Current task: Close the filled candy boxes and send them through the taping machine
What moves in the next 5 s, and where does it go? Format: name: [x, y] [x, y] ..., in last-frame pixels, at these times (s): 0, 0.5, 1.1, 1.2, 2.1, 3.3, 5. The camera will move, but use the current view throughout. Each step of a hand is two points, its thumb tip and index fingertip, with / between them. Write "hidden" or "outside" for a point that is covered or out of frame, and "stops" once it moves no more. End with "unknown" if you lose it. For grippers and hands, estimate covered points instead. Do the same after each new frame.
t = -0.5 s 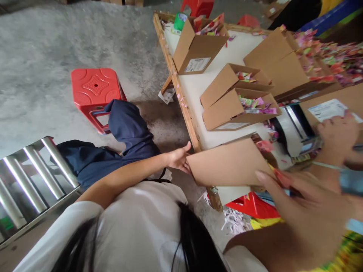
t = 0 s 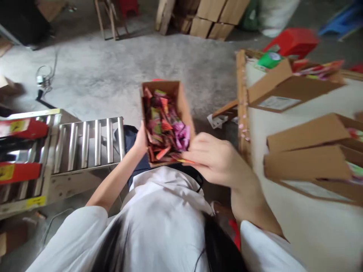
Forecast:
cardboard box of candy: [166, 122] [82, 138] [83, 133] [88, 134] [96, 137] [85, 133] hidden
right hand: [184, 162]/[181, 164] [92, 142]/[97, 146] [80, 168]/[81, 146] [83, 146]/[86, 141] [90, 131]/[82, 113] [101, 153]/[95, 141] [345, 224]/[360, 242]

